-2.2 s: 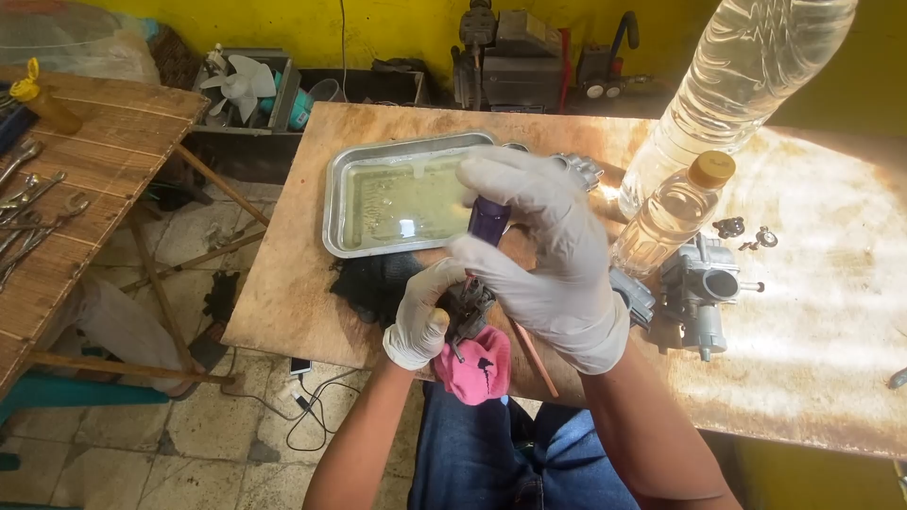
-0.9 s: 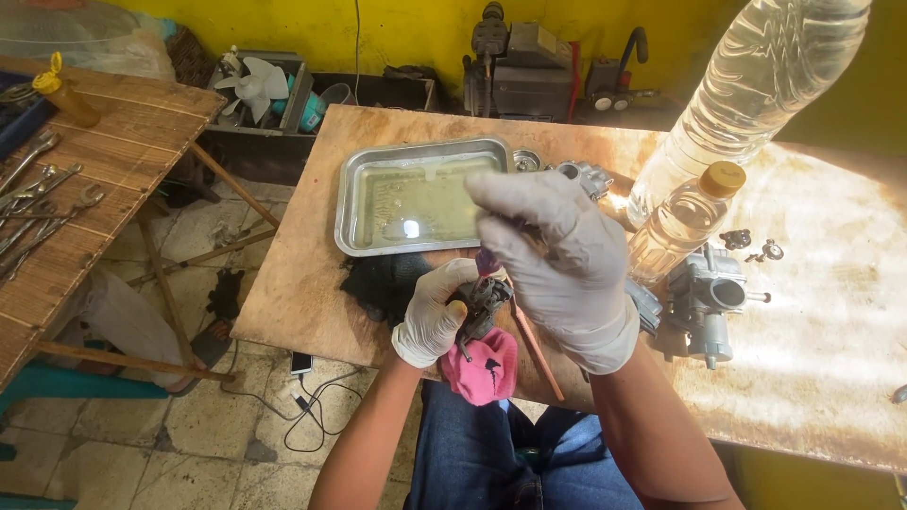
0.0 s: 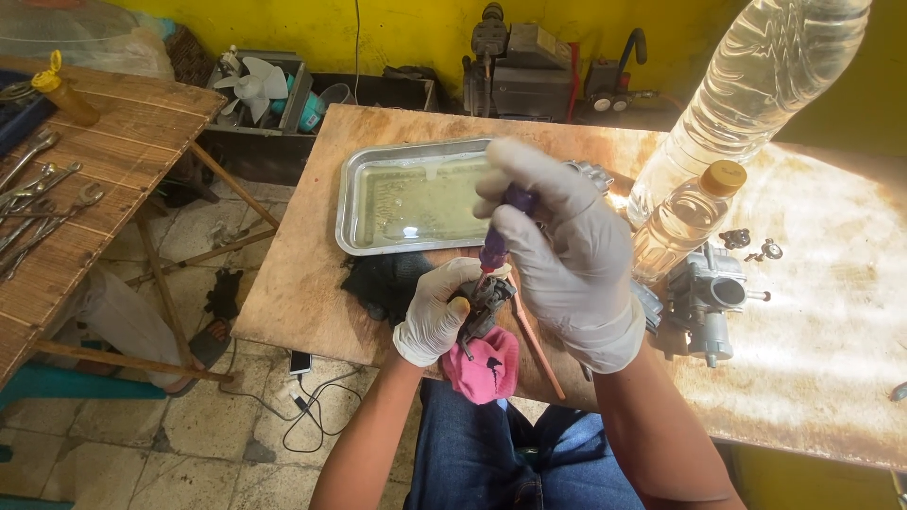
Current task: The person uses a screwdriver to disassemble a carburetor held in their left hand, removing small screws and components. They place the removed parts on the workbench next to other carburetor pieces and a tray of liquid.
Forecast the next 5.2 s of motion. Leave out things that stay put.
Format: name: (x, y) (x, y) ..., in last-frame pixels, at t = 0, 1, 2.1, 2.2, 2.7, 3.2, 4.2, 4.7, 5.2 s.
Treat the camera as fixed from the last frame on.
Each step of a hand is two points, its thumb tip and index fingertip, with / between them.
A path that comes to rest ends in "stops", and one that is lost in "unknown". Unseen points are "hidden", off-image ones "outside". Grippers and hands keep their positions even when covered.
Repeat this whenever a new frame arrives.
purple-handled screwdriver with red collar: (497, 241) (496, 238) (507, 245) (510, 248) (614, 268) (575, 257) stops
small dark carburetor body: (483, 303) (482, 303) (483, 303) (483, 302) (476, 323) stops
left hand: (463, 307)/(493, 279) (463, 306)/(497, 274) (467, 305)/(496, 275) (466, 305)/(493, 274) (468, 297)/(499, 278) (471, 293)/(479, 301) (479, 290)/(479, 303) (465, 301)/(480, 304) (466, 303)/(481, 304)
right hand: (502, 211)/(504, 154) (512, 204)/(491, 167) (536, 215)/(514, 166) (546, 214)/(510, 195) (466, 286)/(474, 258) (466, 279)/(483, 283) (472, 286)/(479, 285) (469, 297)/(482, 284) (467, 300)/(480, 286)

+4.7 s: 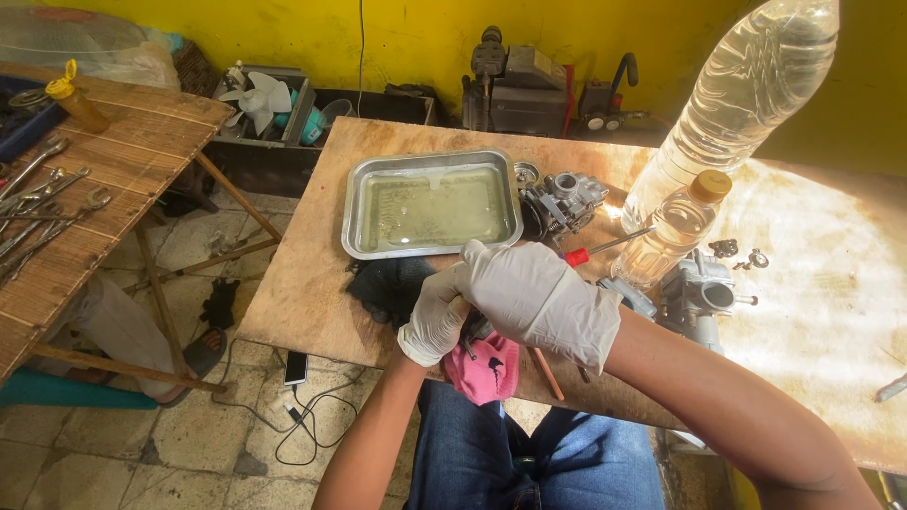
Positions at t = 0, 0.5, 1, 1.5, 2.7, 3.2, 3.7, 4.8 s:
purple-handled screwdriver with red collar: (575, 258) (576, 257) (576, 255) (577, 252) (572, 254) (571, 252) (568, 251) (631, 237)
small dark carburetor body: (475, 326) (476, 325) (475, 324) (476, 321) (477, 320) (477, 320) (478, 320) (483, 304)
left hand: (470, 299)/(483, 305) (471, 301)/(484, 305) (466, 297)/(486, 302) (469, 295)/(492, 296) (467, 296)/(491, 297) (469, 295)/(491, 299) (469, 298)/(490, 304) (474, 293)/(500, 276)
right hand: (473, 296)/(485, 284) (471, 301)/(484, 287) (474, 298)/(489, 286) (471, 308)/(487, 286) (475, 308)/(491, 288) (475, 306)/(491, 289) (478, 300)/(489, 292) (512, 265)/(520, 263)

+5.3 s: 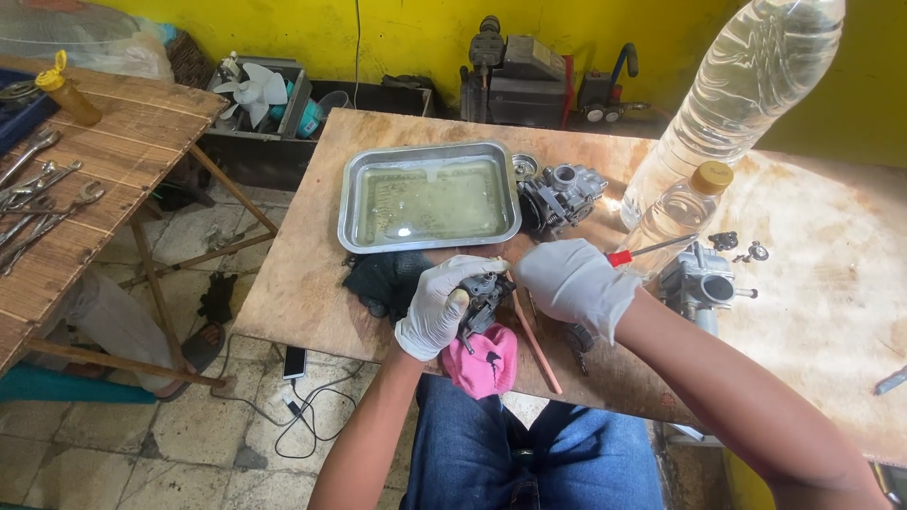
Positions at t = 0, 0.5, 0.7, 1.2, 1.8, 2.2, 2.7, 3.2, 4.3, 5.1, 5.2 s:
purple-handled screwdriver with red collar: (618, 259) (606, 245) (599, 238) (577, 211) (572, 230) (549, 224) (536, 219) (531, 213) (539, 230) (536, 216) (538, 217)
left hand: (470, 289)/(503, 266) (478, 288)/(506, 263) (465, 298)/(501, 267) (463, 298)/(504, 269) (462, 299)/(503, 269) (465, 298)/(496, 267) (464, 297)/(497, 266) (471, 276)/(494, 263) stops
right hand: (533, 289)/(537, 273) (507, 288)/(543, 292) (604, 215)/(598, 255) (528, 193)/(534, 223) (616, 138)/(609, 204) (604, 120)/(593, 192) (585, 105)/(550, 164) (604, 116)/(535, 177) (565, 132)/(573, 151) (534, 184)/(579, 138) (555, 178)/(585, 130)

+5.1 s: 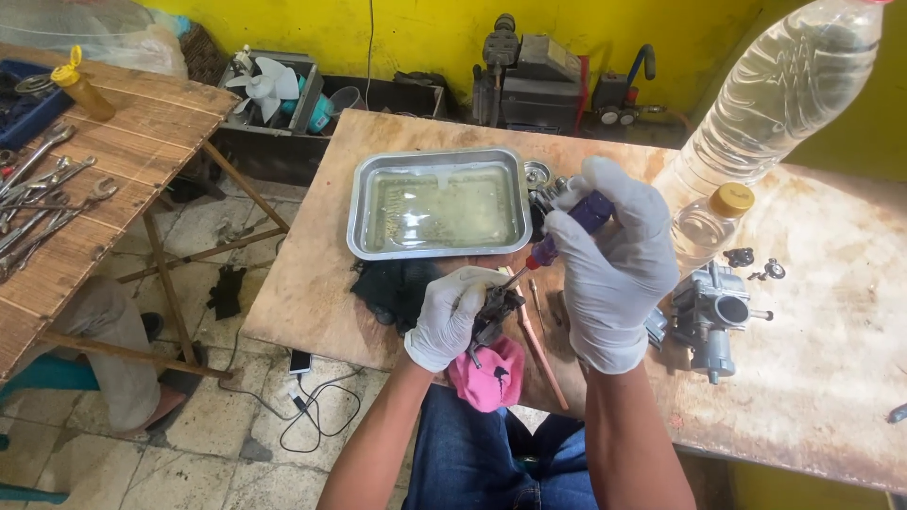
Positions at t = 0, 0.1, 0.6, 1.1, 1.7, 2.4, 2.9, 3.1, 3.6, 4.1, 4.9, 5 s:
purple-handled screwdriver with red collar: (550, 244) (551, 244) (548, 238) (544, 235) (541, 232) (542, 240) (548, 246) (548, 252) (549, 236) (561, 234) (559, 217) (557, 223)
left hand: (479, 289)/(507, 280) (481, 288)/(507, 281) (481, 285)/(504, 280) (482, 281)/(506, 280) (482, 286)/(505, 280) (477, 288)/(503, 279) (478, 282)/(504, 278) (478, 282)/(504, 279) (484, 280)/(509, 280) (485, 271)/(517, 275) stops
right hand: (549, 210)/(597, 167) (571, 205)/(604, 157) (571, 200)/(573, 158) (565, 209)/(580, 163) (567, 201)/(586, 149) (540, 210)/(573, 160) (590, 211)/(589, 154) (562, 212)/(578, 170) (567, 216)/(561, 167) (560, 252)/(604, 202) (587, 217)/(592, 176) (558, 221)/(600, 168)

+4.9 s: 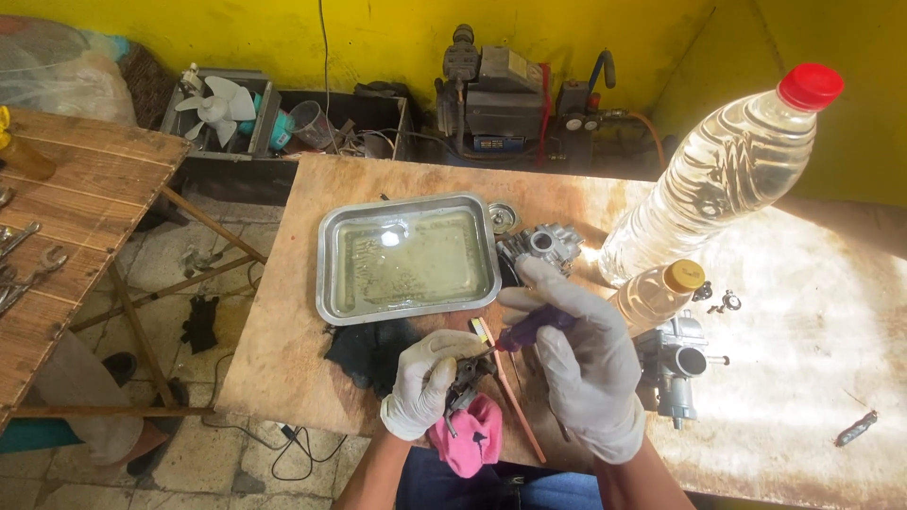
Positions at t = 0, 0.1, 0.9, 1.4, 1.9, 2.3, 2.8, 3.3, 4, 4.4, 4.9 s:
purple-handled screwdriver with red collar: (519, 334) (518, 334) (519, 336) (524, 344) (571, 349) (598, 359) (592, 354) (597, 354) hidden hidden hidden
left hand: (448, 362)/(479, 349) (449, 365)/(480, 352) (455, 364)/(481, 351) (459, 358)/(485, 352) (459, 361)/(488, 354) (458, 361)/(487, 356) (454, 362)/(484, 355) (456, 362)/(482, 359) (452, 357)/(474, 363) (454, 359)/(472, 363) (446, 360)/(463, 371)
right hand: (545, 335)/(547, 290) (519, 325)/(554, 287) (537, 329)/(531, 285) (527, 322)/(540, 282) (606, 330)/(589, 287) (487, 361)/(505, 358) (474, 366)/(486, 354) (479, 367)/(490, 355) (475, 361)/(471, 348) (475, 366)/(482, 357) (475, 364)/(470, 359)

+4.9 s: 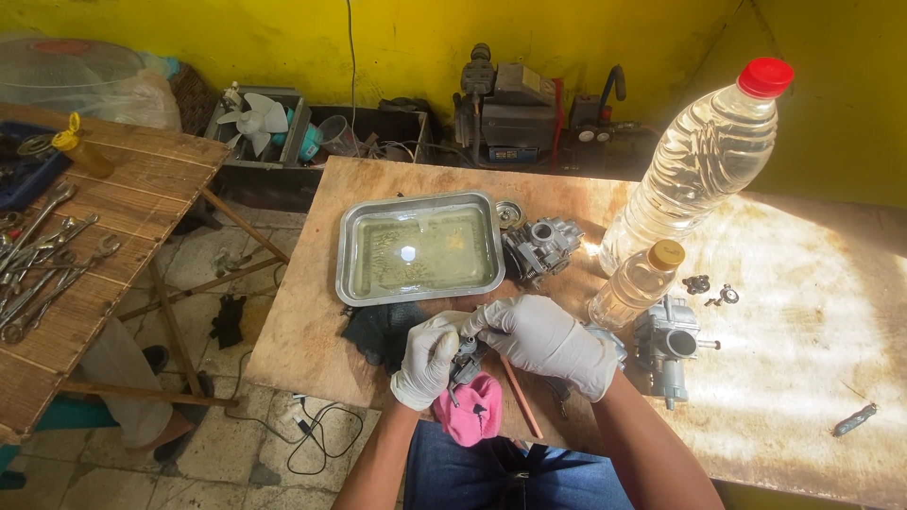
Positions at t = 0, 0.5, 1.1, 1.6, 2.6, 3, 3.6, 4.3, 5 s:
purple-handled screwdriver with red collar: hidden hidden hidden hidden (590, 317) (598, 320) (553, 325) (496, 330) (579, 283)
left hand: (448, 333)/(464, 348) (452, 330)/(471, 338) (451, 331)/(471, 338) (448, 334)/(468, 338) (450, 332)/(483, 327) (448, 329)/(483, 327) (433, 334)/(475, 330) (440, 337)/(475, 330) (442, 341)/(484, 328)
right hand: (473, 336)/(469, 333) (471, 342)/(481, 334) (475, 337)/(479, 331) (472, 343)/(486, 332) (519, 324)/(524, 327) (504, 331)/(514, 321) (465, 343)/(471, 336) (469, 332)/(460, 325) (520, 286)/(517, 260)

